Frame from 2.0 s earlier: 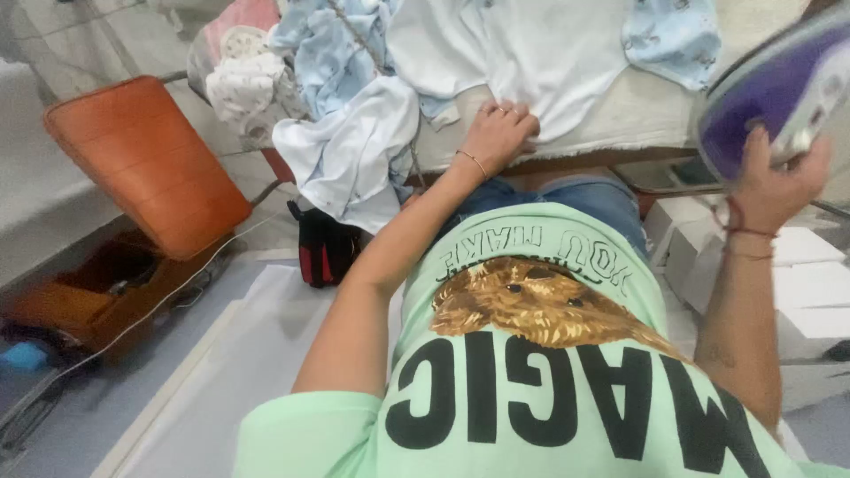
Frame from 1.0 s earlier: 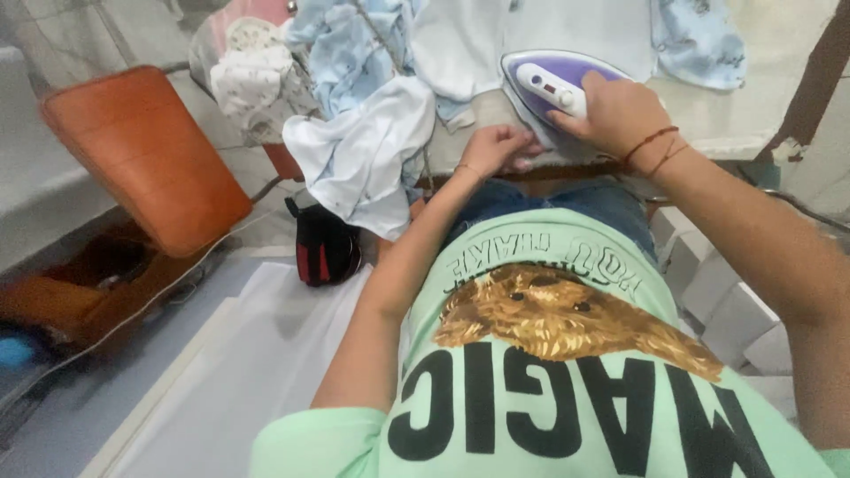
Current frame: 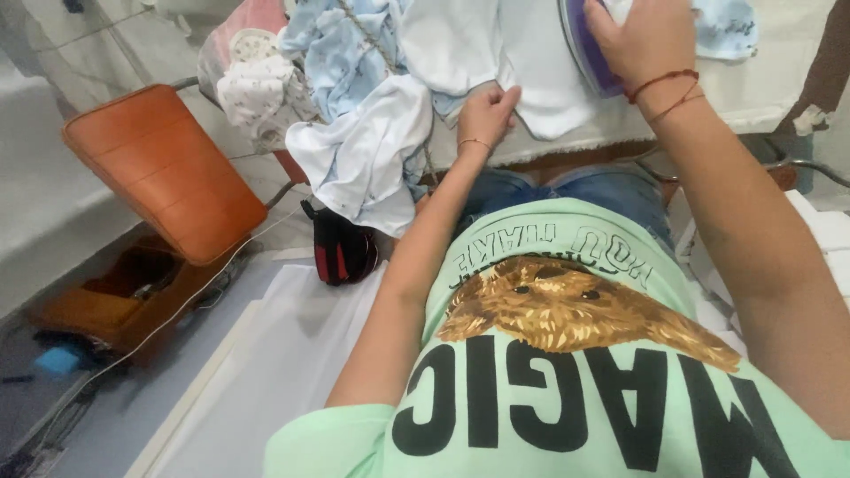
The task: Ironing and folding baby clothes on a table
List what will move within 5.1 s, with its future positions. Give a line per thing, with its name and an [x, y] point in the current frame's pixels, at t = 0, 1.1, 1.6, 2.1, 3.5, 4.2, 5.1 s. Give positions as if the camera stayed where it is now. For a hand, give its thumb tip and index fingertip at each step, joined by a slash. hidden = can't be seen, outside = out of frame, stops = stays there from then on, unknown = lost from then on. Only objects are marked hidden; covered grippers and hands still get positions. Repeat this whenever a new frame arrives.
purple and white steam iron: [598, 33] [568, 33] hidden hidden [603, 103] [610, 106] [636, 30]
light blue printed baby bodysuit with white lining: [538, 46] [526, 47] [539, 58] [541, 65] [549, 51] [549, 51] [581, 27]
left hand: [516, 90]/[511, 123] [510, 123]/[506, 133] [571, 142]/[552, 146] [561, 130]/[552, 144] [483, 122]/[487, 141] [484, 115]/[488, 132] unknown
right hand: outside/[624, 5] [548, 52]/[588, 34] unknown

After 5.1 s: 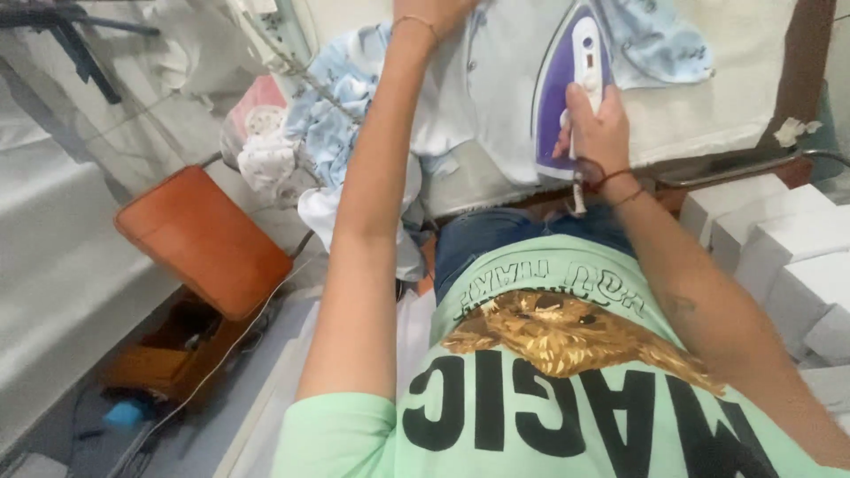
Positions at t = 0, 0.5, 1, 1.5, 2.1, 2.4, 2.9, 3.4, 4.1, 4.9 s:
purple and white steam iron: [575, 90] [482, 72] [486, 82] [583, 95] [568, 122] [753, 141] [750, 100] [745, 110] stops
light blue printed baby bodysuit with white lining: [536, 82] [551, 67] [555, 73] [512, 85] [524, 53] [518, 69] [533, 88] [536, 76] [535, 86] [523, 89]
right hand: [570, 82]/[576, 101] [463, 64]/[490, 84] [464, 83]/[490, 97] [572, 84]/[589, 99] [545, 140]/[569, 139] [743, 150]/[762, 167] [759, 85]/[781, 100] [586, 116]/[596, 92] [613, 107]/[609, 93] [599, 98]/[599, 102]

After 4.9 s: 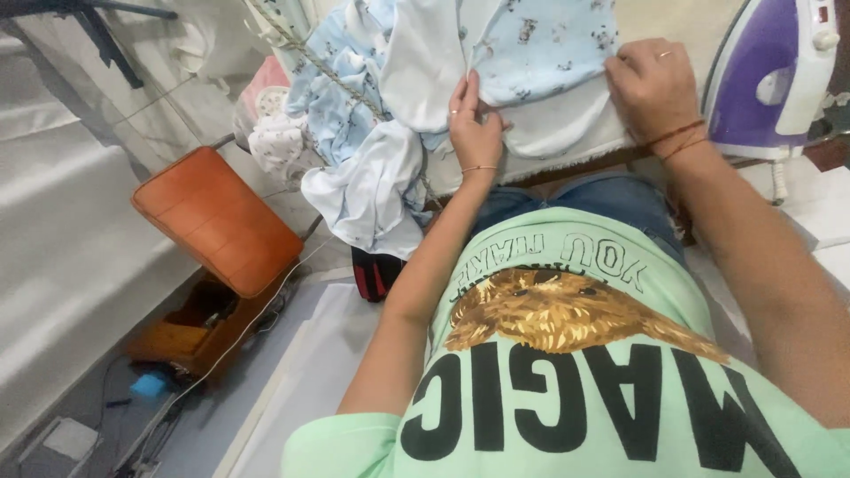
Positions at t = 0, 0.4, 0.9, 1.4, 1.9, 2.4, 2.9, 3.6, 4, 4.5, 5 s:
purple and white steam iron: [773, 77] [773, 77] [773, 77] [773, 77] [783, 59] [565, 49] [556, 30] [546, 50] [557, 60] [558, 47] [561, 63]
light blue printed baby bodysuit with white lining: [531, 56] [538, 53] [547, 52] [545, 54] [554, 43] [512, 48] [503, 42] [490, 56] [491, 58] [487, 90] [481, 34]
left hand: [490, 116]/[475, 75] [529, 105]/[522, 104] [531, 76]/[537, 65] [545, 98]/[550, 96] [518, 71]/[518, 58] [492, 17]/[487, 23] [488, 18]/[483, 27] [461, 41]/[465, 50] [466, 70]/[465, 78] [450, 68]/[453, 77] [445, 63]/[450, 69]
right hand: [612, 63]/[612, 67] [595, 74]/[594, 79] [611, 52]/[603, 53] [611, 65]/[604, 72] [792, 58]/outside [562, 39]/outside [553, 13]/outside [545, 32]/outside [543, 56]/outside [531, 82]/[512, 40] [534, 91]/[514, 49]

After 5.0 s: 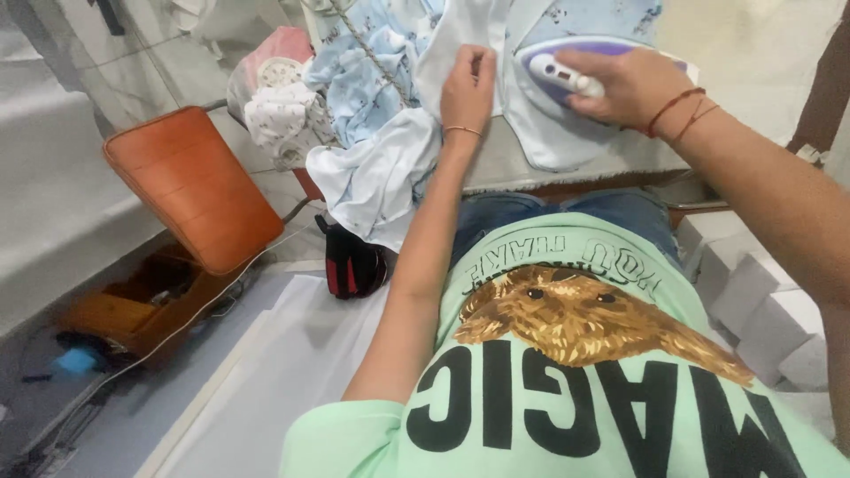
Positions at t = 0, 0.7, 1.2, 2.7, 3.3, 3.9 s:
purple and white steam iron: [600, 77] [589, 93] [599, 85] [622, 46] [626, 103] [635, 107]
light blue printed baby bodysuit with white lining: [531, 33] [549, 46] [550, 42] [550, 62] [566, 45] [564, 61]
left hand: [492, 55]/[492, 63] [532, 62]/[513, 49] [509, 44]/[496, 48] [512, 34]/[501, 39] [511, 34]/[502, 40] [510, 42]/[502, 39]
right hand: [572, 98]/[560, 55] [574, 145]/[535, 118] [568, 125]/[543, 87] outside/[641, 17] [583, 131]/[569, 87] [601, 157]/[562, 127]

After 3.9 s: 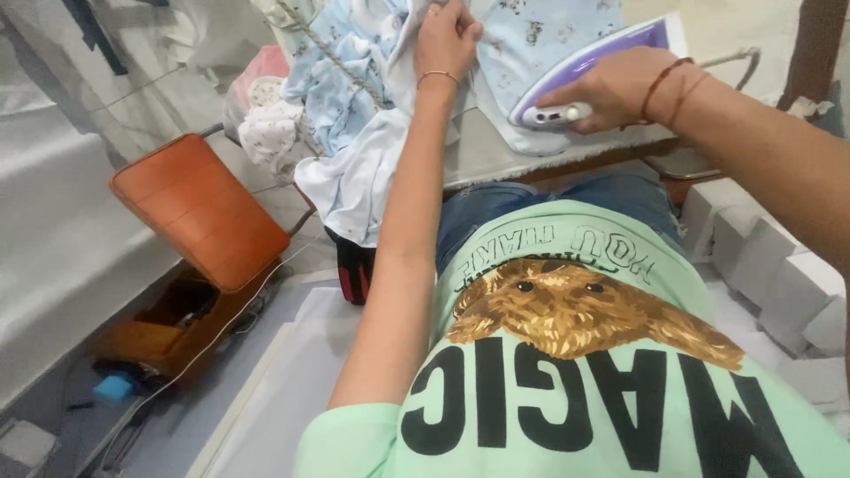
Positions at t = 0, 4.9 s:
purple and white steam iron: [600, 80] outside
right hand: [574, 135]/[531, 110] outside

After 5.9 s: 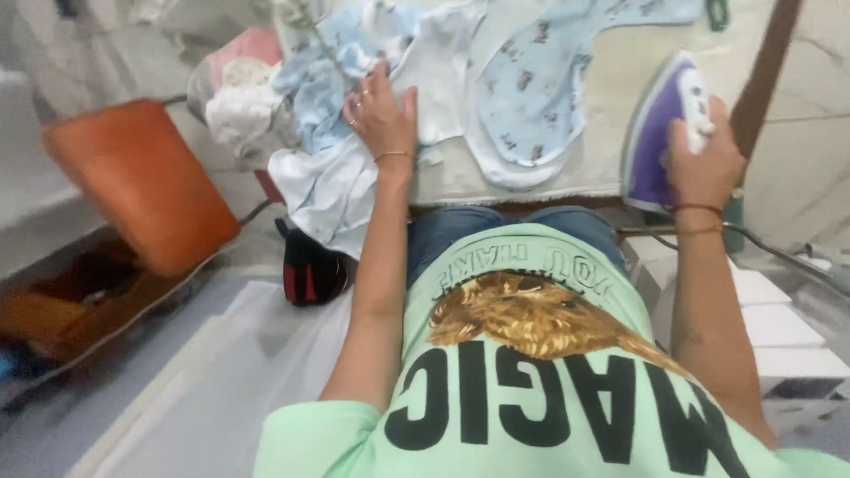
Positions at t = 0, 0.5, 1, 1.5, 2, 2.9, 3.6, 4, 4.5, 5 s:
light blue printed baby bodysuit with white lining: [521, 82] [489, 107] [479, 107] [470, 113] [474, 102] [514, 112] [624, 43] [516, 100] stops
left hand: [413, 95]/[382, 63] [381, 92]/[376, 95] [387, 112]/[400, 103] [400, 115]/[406, 96] [401, 114]/[408, 95] unknown
right hand: [676, 122]/[707, 96] [537, 98]/[515, 86] [479, 75]/[479, 73] [466, 63]/[465, 65] [478, 65]/[483, 46] [550, 119]/[548, 97] [789, 92]/[774, 84] [576, 162]/[566, 167] [574, 152]/[577, 148] [590, 139]/[587, 148]

